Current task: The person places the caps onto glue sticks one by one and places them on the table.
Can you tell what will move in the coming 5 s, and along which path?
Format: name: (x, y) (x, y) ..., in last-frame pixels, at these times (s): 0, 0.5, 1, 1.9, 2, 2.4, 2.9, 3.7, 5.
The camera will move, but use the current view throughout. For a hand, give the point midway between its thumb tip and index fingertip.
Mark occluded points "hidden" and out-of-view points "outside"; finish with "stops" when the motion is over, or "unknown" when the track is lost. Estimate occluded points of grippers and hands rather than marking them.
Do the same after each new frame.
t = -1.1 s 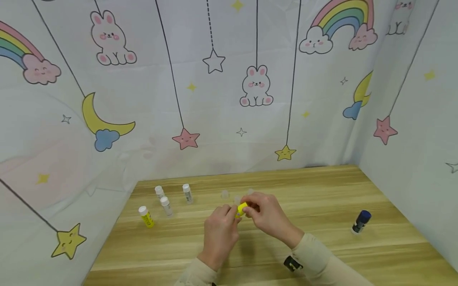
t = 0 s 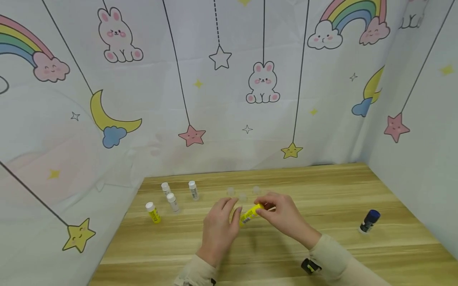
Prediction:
yellow glue stick: (249, 214) (260, 220) (273, 224) (302, 226) (305, 226) (316, 226) (329, 224) (349, 222) (353, 223)
yellow cap: (256, 208) (268, 213) (280, 215) (309, 217) (312, 216) (323, 216) (337, 215) (354, 213) (358, 214)
left hand: (236, 203) (221, 194) (209, 188) (201, 182) (200, 182) (198, 181) (195, 179) (191, 183) (196, 187)
right hand: (250, 206) (261, 211) (273, 213) (299, 215) (302, 215) (312, 216) (326, 212) (342, 212) (345, 212)

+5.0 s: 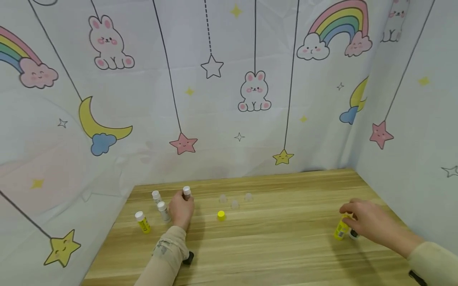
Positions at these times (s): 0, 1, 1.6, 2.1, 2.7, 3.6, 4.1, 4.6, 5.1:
white glue stick: (188, 195) (187, 193) (191, 193) (198, 192) (204, 192) (207, 191) (207, 192) (207, 193) (210, 194)
left hand: (187, 194) (187, 192) (193, 193) (199, 191) (204, 191) (206, 190) (206, 192) stops
right hand: (334, 217) (294, 199) (275, 193) (269, 187) (264, 182) (248, 192) (241, 195) (243, 198) (244, 198)

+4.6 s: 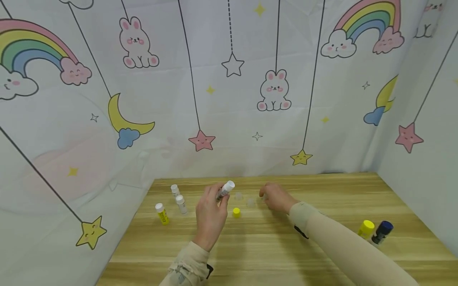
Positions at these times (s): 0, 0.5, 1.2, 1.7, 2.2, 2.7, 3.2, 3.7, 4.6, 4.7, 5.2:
white glue stick: (225, 189) (228, 190) (229, 190) (231, 191) (232, 192) (232, 192) (233, 193) (236, 194) (241, 195) stops
clear plastic cap: (263, 195) (266, 197) (268, 190) (270, 187) (268, 188) (266, 188) (263, 187) (260, 188) (256, 191) stops
left hand: (224, 189) (227, 190) (227, 190) (229, 190) (230, 191) (230, 192) (231, 193) (233, 194) (238, 196) stops
right hand: (259, 197) (260, 197) (260, 191) (262, 188) (262, 189) (260, 188) (258, 187) (254, 187) (250, 190) stops

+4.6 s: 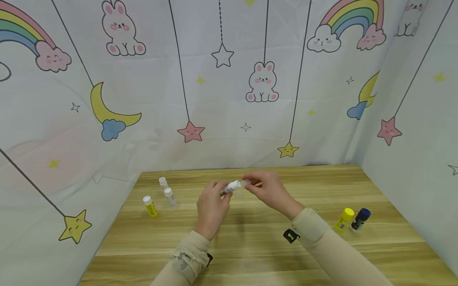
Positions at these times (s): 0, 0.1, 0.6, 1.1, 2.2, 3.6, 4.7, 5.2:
white glue stick: (230, 188) (230, 187) (231, 188) (232, 188) (232, 189) (236, 199) (260, 213) (275, 216)
clear plastic cap: (245, 183) (245, 183) (242, 183) (242, 184) (240, 185) (241, 192) (264, 203) (279, 205)
left hand: (227, 188) (228, 188) (228, 189) (228, 190) (229, 190) (228, 192) (195, 188) (184, 187)
right hand: (239, 182) (239, 182) (238, 182) (237, 182) (235, 183) (235, 189) (256, 202) (269, 205)

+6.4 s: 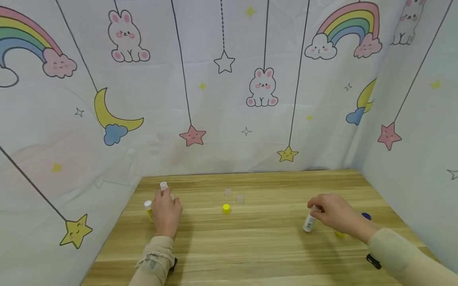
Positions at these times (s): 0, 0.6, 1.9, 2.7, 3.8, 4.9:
white glue stick: (310, 221) (323, 223) (333, 224) (334, 215) stops
clear plastic cap: (315, 211) (327, 213) (336, 215) hidden hidden hidden
white glue stick: (172, 198) (171, 198) (171, 199) (172, 198) (179, 190) (188, 187)
left hand: (172, 192) (171, 192) (170, 199) (172, 198) (177, 190) (186, 188)
right hand: (303, 209) (315, 212) (322, 214) (316, 206) (289, 192) (269, 189)

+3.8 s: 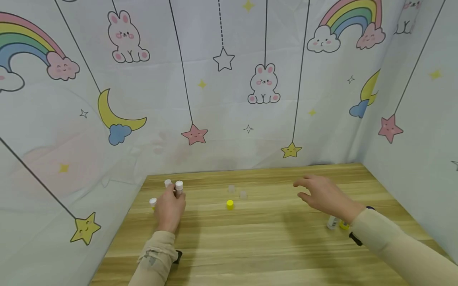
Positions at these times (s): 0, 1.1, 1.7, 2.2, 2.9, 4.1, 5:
white glue stick: (179, 189) (186, 186) (188, 187) (191, 188) (193, 189) (195, 192) (209, 193)
clear plastic cap: (243, 195) (243, 195) (243, 195) (243, 195) (243, 195) (240, 196) (253, 194)
left hand: (179, 189) (187, 187) (188, 188) (191, 188) (193, 189) (194, 192) (207, 194)
right hand: (291, 191) (271, 188) (259, 188) (252, 191) (241, 193) (234, 196) (246, 194)

